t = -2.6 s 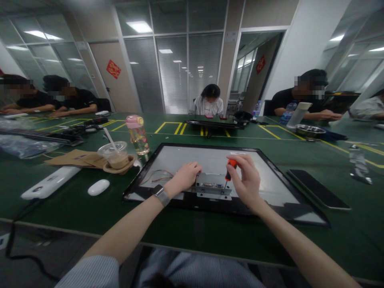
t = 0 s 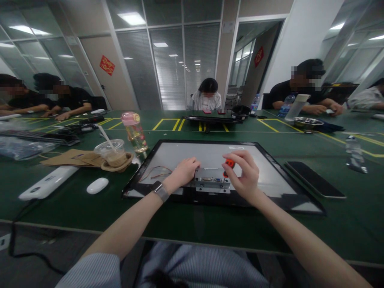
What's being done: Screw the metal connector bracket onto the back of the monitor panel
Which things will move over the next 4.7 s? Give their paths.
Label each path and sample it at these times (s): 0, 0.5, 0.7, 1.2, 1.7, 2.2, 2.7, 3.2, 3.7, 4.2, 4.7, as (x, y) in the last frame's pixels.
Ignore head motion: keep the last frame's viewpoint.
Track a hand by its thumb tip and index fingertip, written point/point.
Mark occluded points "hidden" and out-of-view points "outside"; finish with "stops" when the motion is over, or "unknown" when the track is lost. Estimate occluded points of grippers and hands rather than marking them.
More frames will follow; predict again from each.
right hand: (226, 163)/(221, 158) (227, 160)/(223, 155) (231, 160)/(226, 151) (234, 160)/(227, 152) (236, 157)/(229, 151) (227, 160)/(224, 155) (235, 163)/(227, 152) (229, 163)/(227, 151) (223, 160)/(223, 149) (226, 158)/(225, 149) (227, 160)/(224, 149)

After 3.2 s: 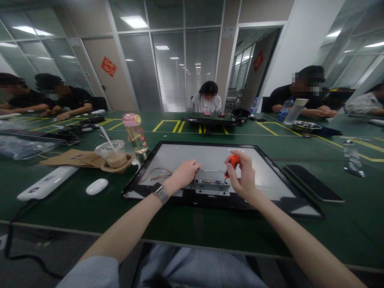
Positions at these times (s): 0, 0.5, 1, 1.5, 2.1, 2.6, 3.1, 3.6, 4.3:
orange and black screwdriver: (229, 170) (228, 169) (227, 169) (227, 169) (217, 170) (217, 171) (205, 172) (229, 151) (237, 162)
left hand: (193, 169)/(198, 172) (193, 169)/(198, 172) (193, 169)/(198, 172) (193, 169)/(198, 172) (193, 170)/(198, 172) (194, 170)/(199, 172) (195, 170)/(199, 170) (201, 177)/(203, 177) (202, 187)/(201, 192)
right hand: (229, 165)/(227, 153) (223, 162)/(223, 152) (226, 160)/(225, 152) (227, 162)/(224, 151) (220, 167)/(225, 154) (218, 169)/(223, 155) (206, 171)/(202, 159) (230, 142)/(232, 130) (240, 152)/(241, 145)

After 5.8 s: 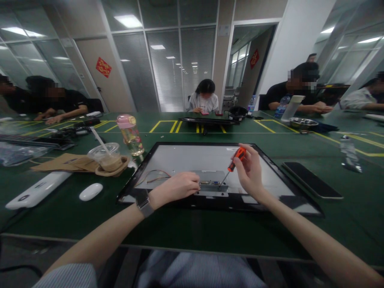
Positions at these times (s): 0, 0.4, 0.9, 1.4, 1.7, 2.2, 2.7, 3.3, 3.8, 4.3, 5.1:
orange and black screwdriver: (232, 166) (231, 167) (230, 167) (230, 167) (230, 166) (229, 167) (229, 166) (231, 169) (231, 169) (229, 167) (245, 156)
left hand: (197, 189)/(194, 193) (197, 189)/(195, 193) (198, 188)/(199, 191) (191, 172)/(198, 169) (185, 174)/(198, 170) (186, 175)/(198, 171) (188, 174)/(198, 171) (188, 174)/(198, 171) (188, 174)/(198, 171) (188, 174)/(198, 170) (185, 174)/(198, 171)
right hand: (235, 158)/(237, 146) (233, 162)/(235, 148) (233, 162)/(231, 153) (238, 155)/(232, 152) (240, 153)/(232, 150) (238, 154)/(230, 150) (237, 156)/(231, 150) (238, 158)/(233, 155) (239, 158)/(232, 154) (233, 162)/(231, 152) (236, 156)/(234, 149)

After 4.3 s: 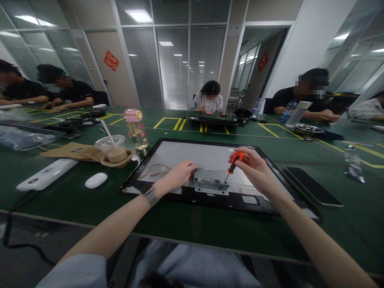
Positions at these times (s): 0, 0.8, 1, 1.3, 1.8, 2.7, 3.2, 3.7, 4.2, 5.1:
orange and black screwdriver: (232, 167) (248, 158) (245, 171) (243, 174) hidden hidden hidden hidden (265, 173) (265, 173)
metal connector bracket: (211, 182) (211, 182) (211, 182) (211, 182) (211, 181) (210, 172) (210, 174) (212, 182) stops
left hand: (190, 171)/(199, 169) (187, 171)/(199, 169) (188, 170)/(198, 167) (198, 175)/(200, 168) (195, 185)/(200, 170) (194, 175)/(200, 163) (197, 177)/(201, 164) (195, 186)/(199, 171) (196, 184)/(200, 171) (201, 184)/(202, 173)
right hand: (236, 162)/(234, 152) (239, 158)/(237, 150) (236, 169)/(232, 165) (227, 174)/(223, 166) (226, 188)/(219, 172) (222, 178)/(218, 164) (223, 179)/(214, 166) (227, 188)/(224, 171) (227, 186)/(223, 171) (221, 184)/(217, 176)

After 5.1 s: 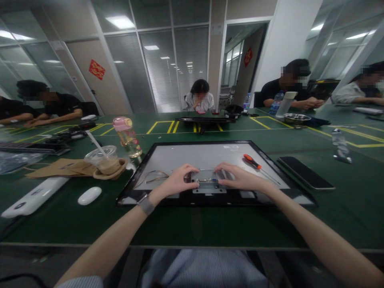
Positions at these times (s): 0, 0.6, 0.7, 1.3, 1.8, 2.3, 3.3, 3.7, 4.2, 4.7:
right hand: (218, 182)/(214, 175) (214, 184)/(212, 177) (215, 184)/(212, 177) (213, 185)/(211, 176) (216, 187)/(214, 190) (219, 186)/(216, 190) (220, 185)/(218, 189) (224, 185)/(220, 191) (227, 171)/(224, 174) (252, 164)/(255, 165)

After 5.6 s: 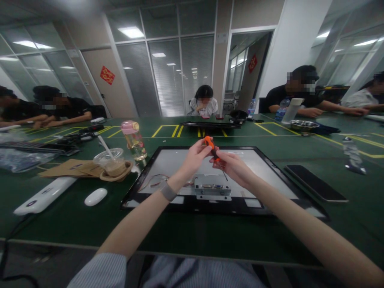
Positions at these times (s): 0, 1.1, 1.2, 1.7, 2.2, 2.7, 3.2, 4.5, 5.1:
orange and black screwdriver: (216, 158) (201, 167) (201, 167) (202, 168) (205, 172) (203, 174) (197, 171) (204, 173) (202, 172)
left hand: (212, 145)/(210, 142) (208, 158)/(200, 148) (208, 158)/(200, 148) (209, 158)/(202, 149) (214, 171)/(210, 160) (207, 173)/(208, 163) (201, 165)/(204, 163) (202, 167)/(213, 167) (199, 166)/(208, 163)
right hand: (216, 153)/(211, 159) (224, 167)/(220, 162) stops

